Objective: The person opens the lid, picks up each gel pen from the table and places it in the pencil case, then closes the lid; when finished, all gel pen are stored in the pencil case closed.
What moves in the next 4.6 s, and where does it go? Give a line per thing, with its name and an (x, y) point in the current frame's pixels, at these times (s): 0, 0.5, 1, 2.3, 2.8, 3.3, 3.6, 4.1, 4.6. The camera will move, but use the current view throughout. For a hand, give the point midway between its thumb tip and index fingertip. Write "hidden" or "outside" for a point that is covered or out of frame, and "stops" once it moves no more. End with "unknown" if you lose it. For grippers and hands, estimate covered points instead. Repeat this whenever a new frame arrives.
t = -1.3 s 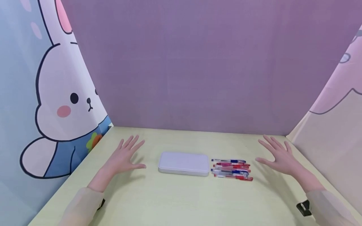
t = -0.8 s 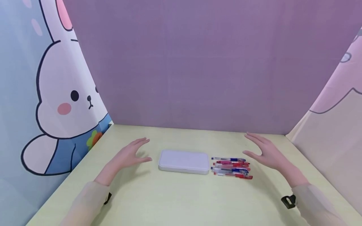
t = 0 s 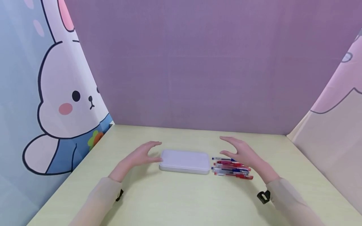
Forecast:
lavender pencil case: (185, 162) (185, 162) (185, 162) (182, 161) (181, 159) (180, 159) (179, 157) (183, 158) (185, 159)
left hand: (160, 152) (164, 152) (164, 157) (165, 159) (165, 155) (164, 156) (164, 156) (162, 156) (164, 163)
right hand: (220, 146) (204, 148) (191, 156) (186, 164) (185, 159) (185, 160) (184, 157) (187, 151) (190, 143)

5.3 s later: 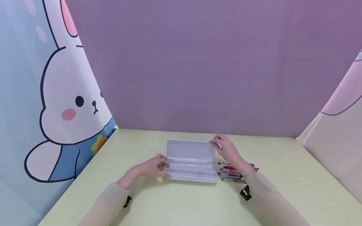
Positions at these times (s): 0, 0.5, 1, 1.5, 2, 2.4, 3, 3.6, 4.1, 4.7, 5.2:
right hand: (210, 144) (211, 146) (210, 145) (211, 147) (212, 146) (217, 147) (232, 152) (244, 160) (245, 167) stops

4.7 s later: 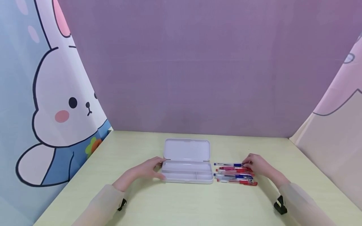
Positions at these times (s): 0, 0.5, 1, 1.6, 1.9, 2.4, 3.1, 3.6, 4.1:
blue capped gel pen: (231, 164) (231, 163) (233, 164) (230, 160) (223, 158) (210, 156) (193, 158) (189, 164) (187, 164)
right hand: (242, 166) (243, 166) (246, 164) (244, 161) (236, 160) (223, 159) (206, 160) (202, 163) (200, 164)

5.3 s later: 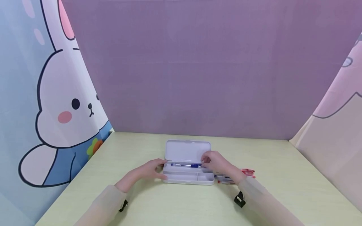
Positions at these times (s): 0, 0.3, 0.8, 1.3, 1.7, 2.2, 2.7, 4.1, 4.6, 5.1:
right hand: (201, 164) (203, 162) (209, 162) (220, 161) (231, 162) (242, 164) (245, 167) (247, 170) (248, 169) (243, 165)

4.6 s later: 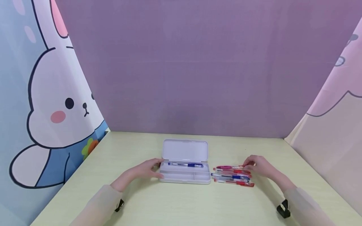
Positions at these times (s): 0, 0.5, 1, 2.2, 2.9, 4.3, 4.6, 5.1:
pink-red retractable gel pen: (233, 167) (229, 163) (220, 157) (195, 160) (187, 166) stops
right hand: (243, 168) (239, 164) (231, 159) (205, 161) (195, 165) (194, 165) (196, 165) (202, 164)

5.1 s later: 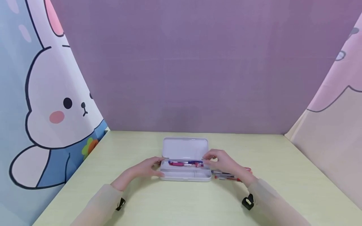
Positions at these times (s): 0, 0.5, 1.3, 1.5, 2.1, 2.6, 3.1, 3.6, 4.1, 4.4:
red capped gel pen: hidden (232, 167) (232, 167) (232, 167) (232, 167) (233, 166) (230, 165) (229, 163) (222, 159) (216, 158)
right hand: (203, 161) (215, 160) (238, 162) (241, 164) (243, 168) (243, 169) (242, 167) (242, 164) (236, 162) (228, 161)

